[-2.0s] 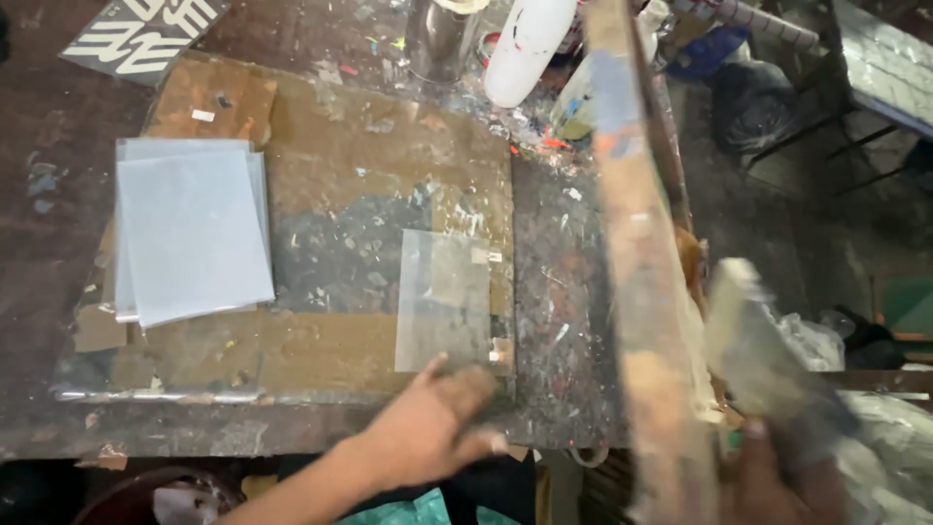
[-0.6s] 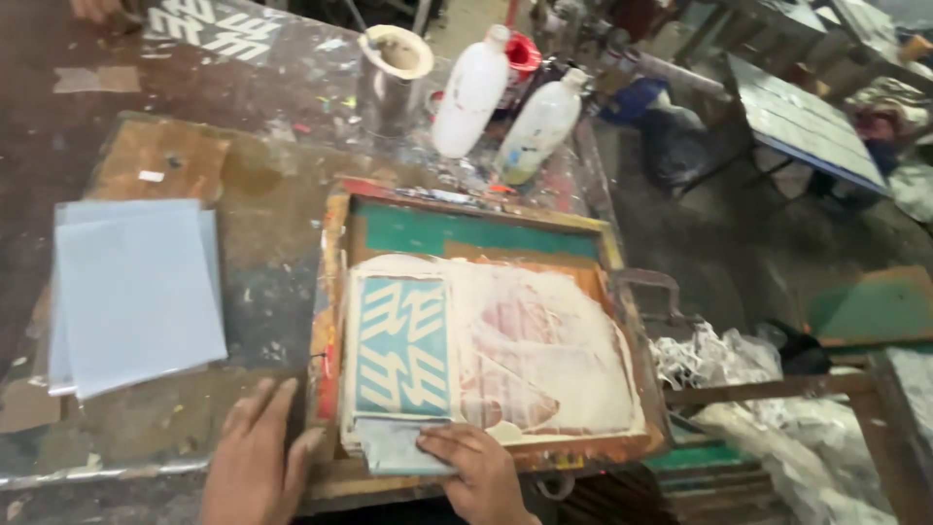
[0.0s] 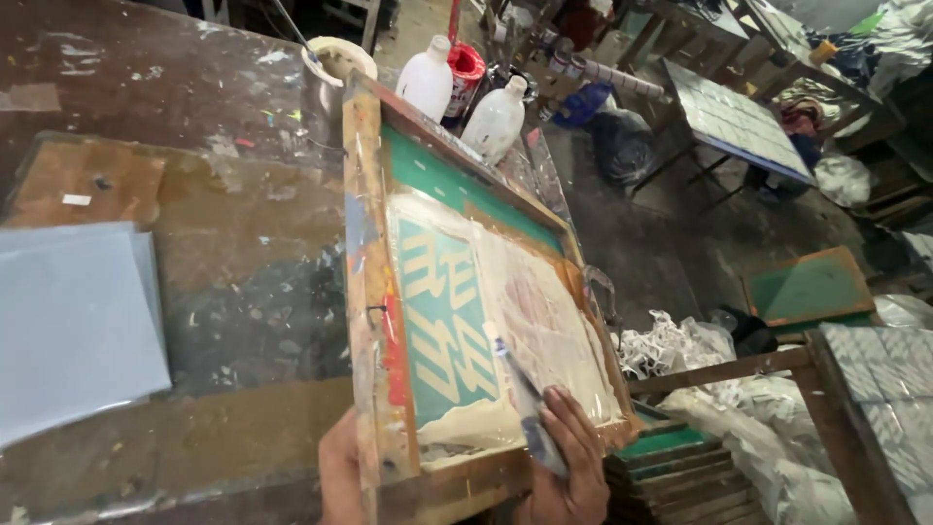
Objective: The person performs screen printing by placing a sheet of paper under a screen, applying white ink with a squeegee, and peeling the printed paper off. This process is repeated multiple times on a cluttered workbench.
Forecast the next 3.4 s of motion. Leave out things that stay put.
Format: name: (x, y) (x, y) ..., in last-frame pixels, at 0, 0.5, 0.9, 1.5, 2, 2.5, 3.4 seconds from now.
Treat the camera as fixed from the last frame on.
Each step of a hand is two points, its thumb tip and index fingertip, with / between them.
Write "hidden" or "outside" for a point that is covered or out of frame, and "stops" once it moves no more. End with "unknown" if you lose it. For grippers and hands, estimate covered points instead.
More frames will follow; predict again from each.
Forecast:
wooden screen printing frame: (474, 306) (525, 298) (571, 280) (583, 279) (455, 335) (453, 340) (475, 317)
metal-handled squeegee: (528, 408) (657, 408) (704, 373) (719, 377) (443, 453) (365, 318) (472, 419)
translucent printing sheet: hidden (88, 167) outside stops
translucent printing sheet: hidden hidden (244, 371) (376, 365) hidden hidden hidden
left hand: (378, 429)/(382, 401) (155, 358)/(125, 346) (297, 443)/(298, 387) (460, 507)/(435, 419) (291, 414)/(277, 390) (347, 359)/(340, 327) (326, 439)/(318, 390)
right hand: (535, 433)/(548, 413) (647, 467)/(656, 445) (689, 438)/(715, 398) (703, 444)/(713, 416) (483, 473)/(459, 445) (399, 349)/(379, 324) (504, 463)/(494, 423)

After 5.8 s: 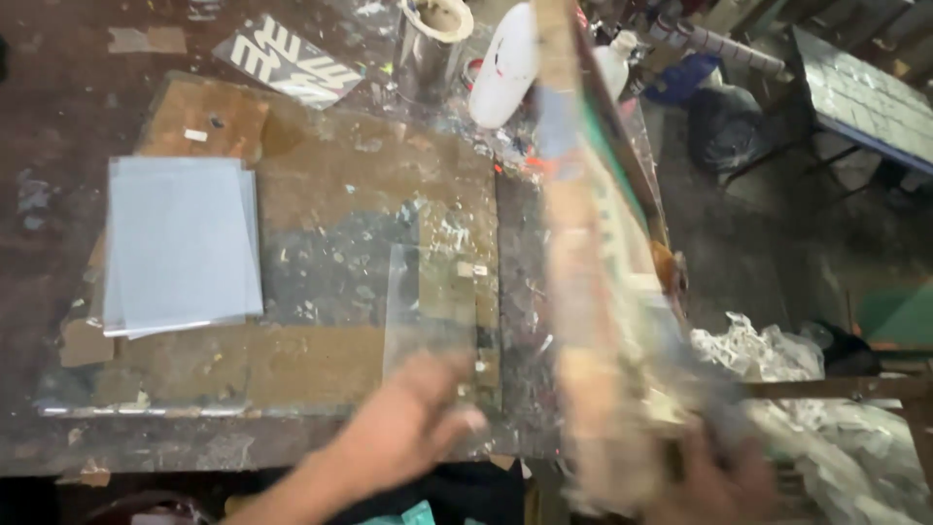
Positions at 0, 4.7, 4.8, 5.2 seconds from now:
wooden screen printing frame: (605, 255) hidden hidden (485, 271)
metal-handled squeegee: (685, 372) hidden hidden (601, 327)
left hand: (466, 423)/(459, 359) (497, 458)/(486, 376) (492, 455)/(482, 381) (317, 305)/(327, 287)

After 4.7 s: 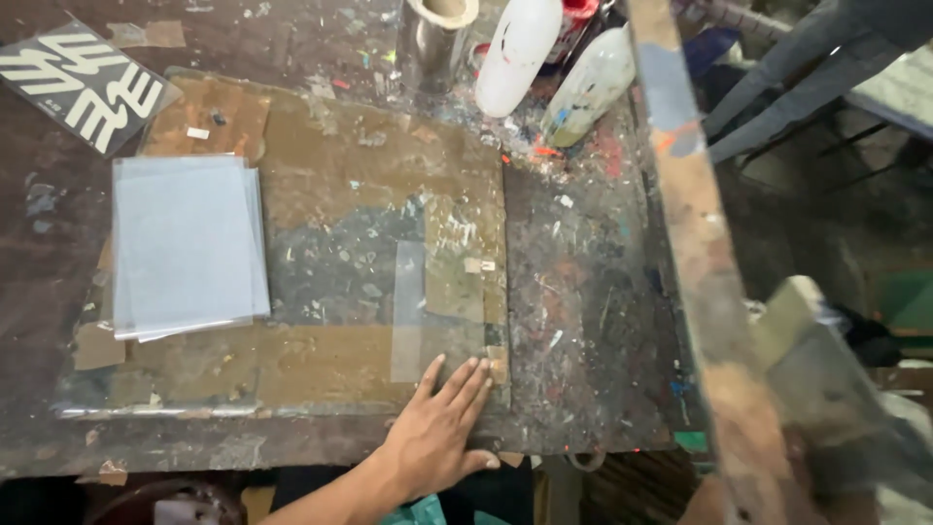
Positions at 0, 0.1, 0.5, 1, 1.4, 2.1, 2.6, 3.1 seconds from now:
wooden screen printing frame: hidden hidden (485, 272) (507, 288) stops
metal-handled squeegee: hidden hidden (601, 330) (552, 321) (488, 250) (413, 378) (444, 393) (418, 305)
left hand: (494, 463)/(484, 380) (489, 460)/(480, 385) (314, 310)/(325, 290) (344, 321)/(335, 294) (352, 337)/(335, 306) (331, 346)/(319, 318) (348, 352)/(333, 326) (383, 343)/(386, 310)

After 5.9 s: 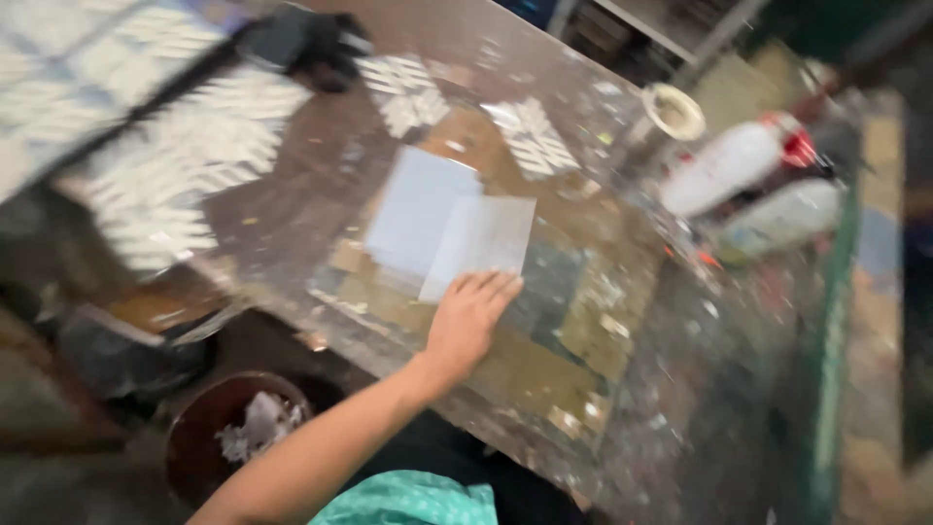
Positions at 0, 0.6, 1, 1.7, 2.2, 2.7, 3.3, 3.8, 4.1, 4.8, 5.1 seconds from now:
wooden screen printing frame: hidden (831, 415) (758, 378) (636, 353) (636, 353) (636, 353) (736, 343) (815, 354) (801, 358) (797, 400) (795, 382)
metal-handled squeegee: hidden outside (823, 524) (562, 370) (538, 407) (591, 459) (841, 508) outside outside outside outside
translucent printing sheet: (481, 248) (573, 341) (591, 366) hidden hidden hidden hidden (449, 134) (428, 110) stops
translucent printing sheet: hidden hidden hidden hidden hidden hidden hidden hidden (457, 246) (567, 335) (563, 326)
left hand: (492, 318)/(514, 284) (591, 465)/(599, 393) (596, 451)/(603, 392) (520, 331)/(509, 305) (503, 433)/(517, 396) (477, 368)/(469, 330) (649, 448)/(645, 416) (439, 252)/(411, 224) (437, 298)/(433, 273) (596, 460)/(598, 384) (596, 415)/(592, 361)

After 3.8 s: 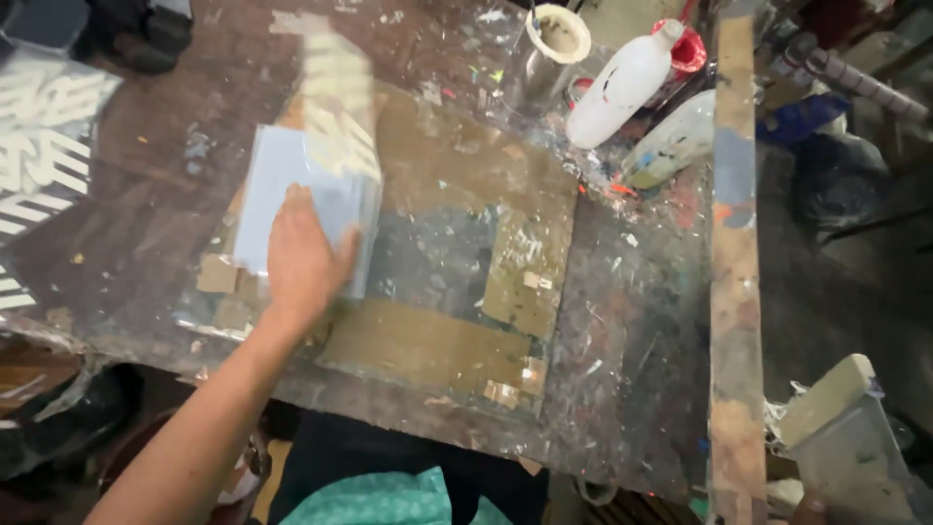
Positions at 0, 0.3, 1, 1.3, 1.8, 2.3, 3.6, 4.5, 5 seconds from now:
wooden screen printing frame: (736, 277) (724, 284) (722, 324) (718, 308) (700, 319) (572, 257) (581, 302) (600, 289) (692, 280)
metal-handled squeegee: (845, 437) (834, 436) (856, 460) (842, 437) (821, 439) (656, 358) (490, 302) (629, 399) (755, 418)
translucent printing sheet: (338, 102) (307, 78) (307, 78) (307, 78) hidden hidden hidden hidden hidden
translucent printing sheet: hidden (373, 229) (513, 300) (505, 295) (500, 304) hidden hidden hidden (468, 275)
left hand: (351, 235)/(314, 209) (357, 284)/(348, 259) (544, 416)/(538, 343) (538, 374)/(529, 321) (522, 383)/(528, 330) (465, 375)/(498, 330) (464, 334)/(465, 300) (458, 363)/(463, 318) (413, 303)/(407, 304)
right hand: (806, 502)/(825, 485) (814, 492)/(838, 479) (816, 511)/(856, 489) (805, 487)/(835, 478) (794, 492)/(807, 497) (656, 419)/(684, 398) (515, 341)/(501, 312) (632, 450)/(641, 424) unknown

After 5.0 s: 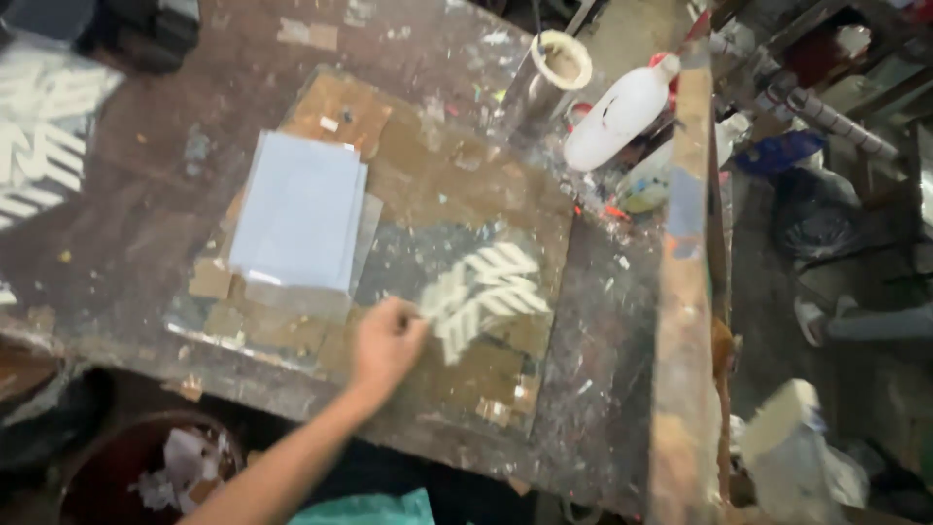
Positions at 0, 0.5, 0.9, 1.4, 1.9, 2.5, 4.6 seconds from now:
wooden screen printing frame: (690, 312) (743, 308) (742, 338) (737, 357) (586, 325) (567, 333) hidden
metal-handled squeegee: (750, 449) (846, 469) (858, 492) (857, 499) (577, 413) (506, 287) hidden
translucent printing sheet: (481, 296) (298, 74) stops
translucent printing sheet: hidden (284, 251) (514, 302) (509, 331) hidden hidden (430, 89)
left hand: (418, 320)/(412, 320) (274, 247)/(235, 241) (476, 309)/(470, 286) (523, 474)/(524, 398) (433, 335)/(426, 310) (486, 312)/(481, 288) (378, 295)/(386, 264)

